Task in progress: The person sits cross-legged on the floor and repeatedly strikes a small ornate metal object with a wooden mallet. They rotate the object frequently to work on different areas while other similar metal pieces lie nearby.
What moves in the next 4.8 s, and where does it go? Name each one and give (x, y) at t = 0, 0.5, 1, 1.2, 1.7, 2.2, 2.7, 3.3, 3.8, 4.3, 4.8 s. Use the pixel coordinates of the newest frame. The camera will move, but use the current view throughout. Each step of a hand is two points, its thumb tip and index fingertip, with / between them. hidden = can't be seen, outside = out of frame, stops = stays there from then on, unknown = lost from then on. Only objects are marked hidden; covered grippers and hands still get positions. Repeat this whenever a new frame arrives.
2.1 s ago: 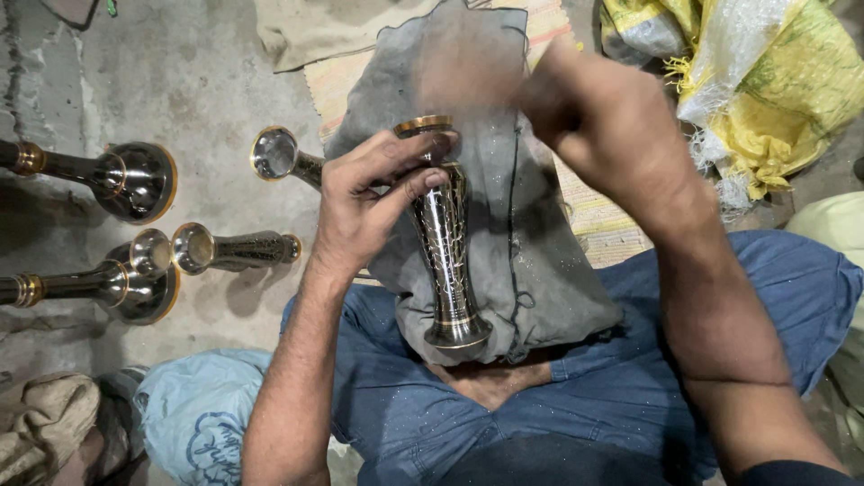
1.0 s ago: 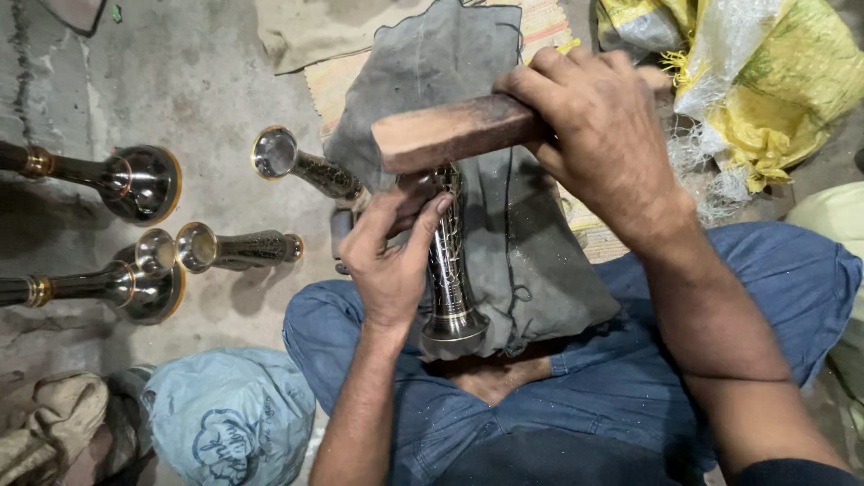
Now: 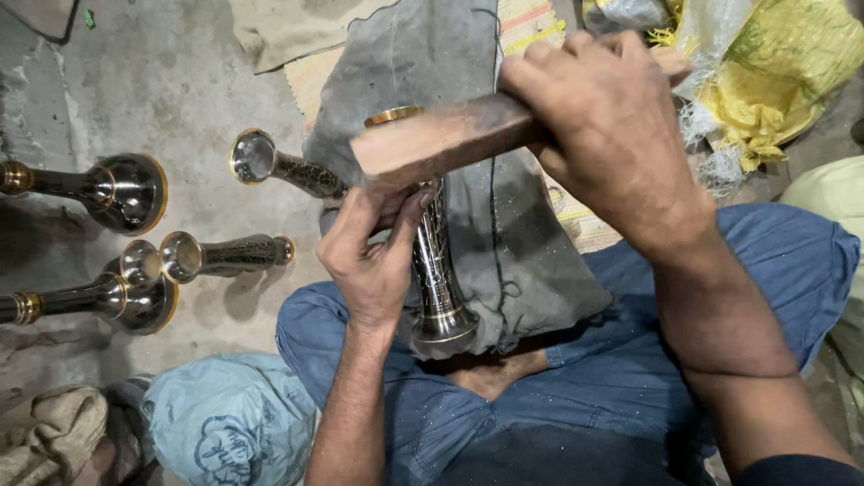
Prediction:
wooden mallet: (493, 124) (475, 111) (472, 121) (484, 112) (518, 58) (483, 76) (463, 139) (476, 77) (456, 142) (457, 145) (453, 123)
left hand: (420, 196)/(401, 172) (421, 199)/(401, 170) (416, 203)/(398, 179) (419, 205)/(403, 181) (419, 204)/(401, 171) (421, 204)/(403, 169) (419, 204)/(405, 179) (419, 205)/(403, 169) (417, 209)/(406, 181) (414, 213)/(405, 187) (411, 216)/(404, 185)
right hand: (497, 130)/(514, 82) (514, 134)/(512, 95) (511, 124)/(495, 81) (511, 103)/(508, 75) (491, 124)/(494, 76) (481, 133)/(487, 89) (490, 133)/(494, 99) (486, 142)/(493, 105) (501, 142)/(481, 95) (480, 149)/(480, 105) (491, 146)/(484, 108)

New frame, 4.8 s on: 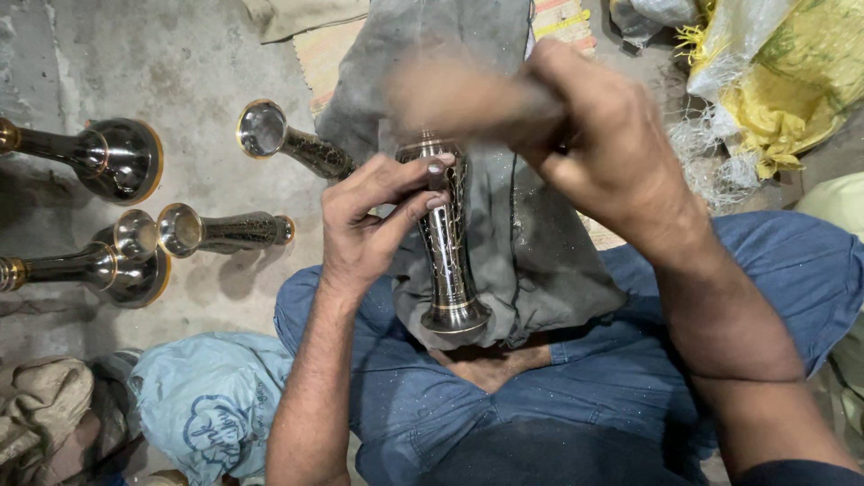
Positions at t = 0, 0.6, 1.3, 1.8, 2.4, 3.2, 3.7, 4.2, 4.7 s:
wooden mallet: (493, 105) (485, 135) (436, 122) (497, 93) (528, 69) (529, 111) stops
small metal chisel: (436, 175) (411, 179) (382, 182) (444, 170) (448, 169) hidden hidden hidden hidden
left hand: (435, 201)/(431, 168) (429, 202)/(427, 170) (382, 193)/(365, 161) (448, 195)/(436, 157) (451, 194)/(440, 162) (449, 192)/(440, 152) (445, 190)/(440, 149) stops
right hand: (529, 132)/(530, 91) (523, 147)/(524, 91) (436, 190)/(432, 84) (528, 111)/(531, 63) (547, 96)/(564, 82) (534, 96)/(557, 69) (537, 94)/(559, 77) (545, 91)/(560, 80) (538, 98)/(558, 73)

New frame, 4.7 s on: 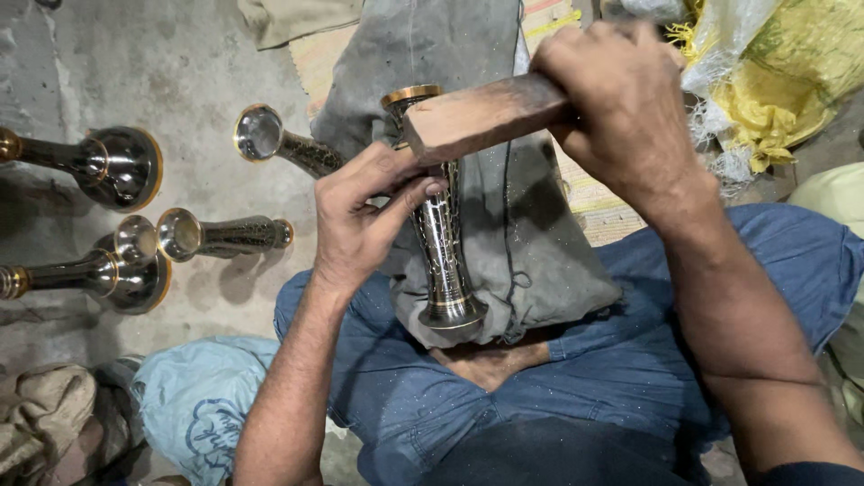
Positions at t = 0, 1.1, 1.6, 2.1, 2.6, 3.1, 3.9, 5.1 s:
wooden mallet: (513, 108) (514, 119) (558, 39) (561, 54) (514, 57) (480, 125) (464, 76) (435, 73)
small metal chisel: hidden hidden (421, 153) (417, 155) (417, 160) (409, 156) (396, 150) hidden
left hand: (437, 184)/(428, 147) (428, 183)/(414, 148) (426, 181)/(415, 141) (423, 182)/(411, 145) (424, 185)/(414, 141) (412, 189)/(407, 159) (421, 167)/(392, 136) (421, 168)/(397, 146)
right hand: (526, 95)/(544, 70) (548, 107)/(561, 81) (539, 87)/(568, 62) (527, 99)/(546, 70) (529, 119)/(544, 83) (520, 130)/(511, 85) (466, 136)/(482, 56) (505, 49)/(501, 16)

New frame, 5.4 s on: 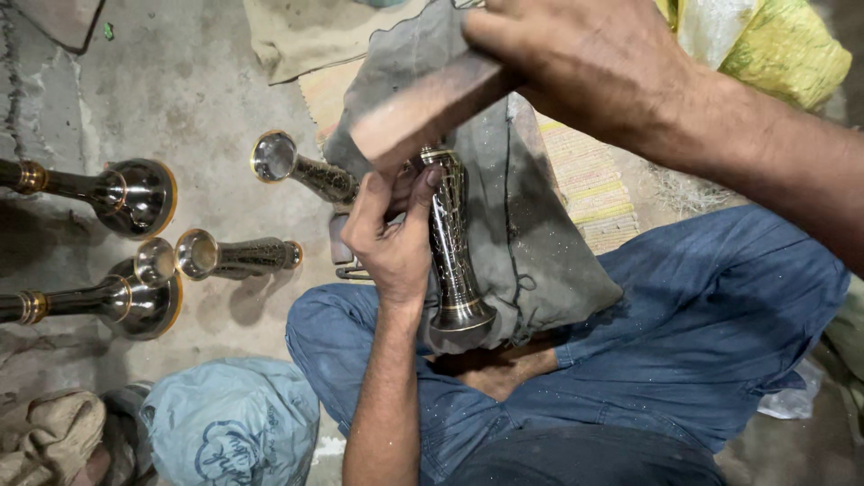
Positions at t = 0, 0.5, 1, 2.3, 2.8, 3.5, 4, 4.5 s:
wooden mallet: (456, 92) (447, 54) (475, 26) (477, 58) (522, 37) (483, 75) (496, 118) (417, 138)
left hand: (433, 174)/(404, 146) (431, 174)/(407, 147) (435, 170)/(407, 139) (438, 174)/(411, 142) (439, 177)/(414, 142) (436, 182)/(420, 154) (430, 183)/(420, 163) (395, 164)/(379, 147)
right hand: (497, 70)/(491, 31) (496, 71)/(500, 44) (507, 61)/(519, 39) (515, 76)/(528, 59) (525, 84)/(518, 56) (526, 107)/(526, 60) (514, 133)/(504, 72) (431, 175)/(435, 92)

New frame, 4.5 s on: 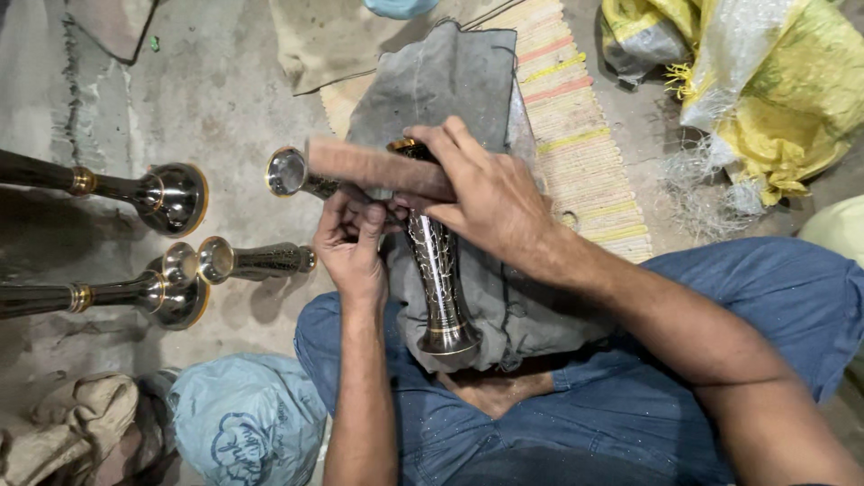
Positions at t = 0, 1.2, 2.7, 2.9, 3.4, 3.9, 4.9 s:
wooden mallet: (398, 173) (503, 126) (570, 75) (549, 83) (543, 85) (511, 98) (543, 74)
left hand: (379, 195)/(367, 177) (438, 209)/(425, 169) (437, 205)/(425, 166) (438, 206)/(425, 167) (435, 203)/(424, 165) (435, 202)/(423, 165) (420, 201)/(406, 162)
right hand: (412, 208)/(416, 129) (509, 119)/(528, 96) (518, 122)/(533, 103) (513, 128)/(531, 116) (510, 128)/(526, 117) (511, 145)/(521, 109) (522, 119)/(536, 105)

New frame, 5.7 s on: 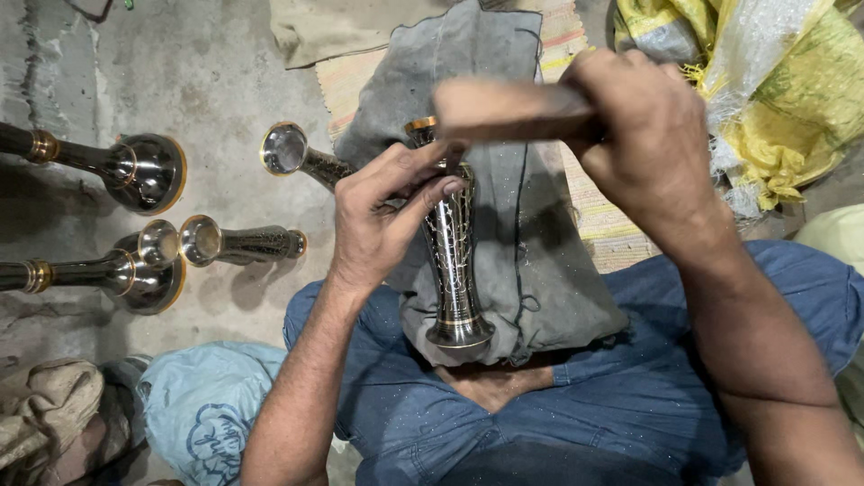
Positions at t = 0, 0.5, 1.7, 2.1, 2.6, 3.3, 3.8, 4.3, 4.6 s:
wooden mallet: (533, 111) (562, 86) (523, 130) (505, 133) (538, 135) (520, 164) (595, 90) (508, 135) (513, 162)
small metal chisel: (451, 161) (452, 160) hidden (418, 209) (455, 205) (450, 207) (447, 209) (448, 207) hidden
left hand: (453, 186)/(445, 145) (452, 187)/(449, 144) (448, 189)/(445, 154) (441, 220)/(424, 189) (462, 227)/(442, 195) (457, 229)/(448, 203) (453, 230)/(437, 195) (452, 229)/(438, 206) (454, 229)/(440, 196)
right hand: (555, 123)/(567, 88) (556, 121)/(568, 95) (555, 140)/(561, 107) (537, 146)/(536, 111) (559, 128)/(565, 105) (551, 166)/(554, 128) (547, 146)/(566, 128) (541, 169)/(550, 136) (535, 164)/(553, 142)

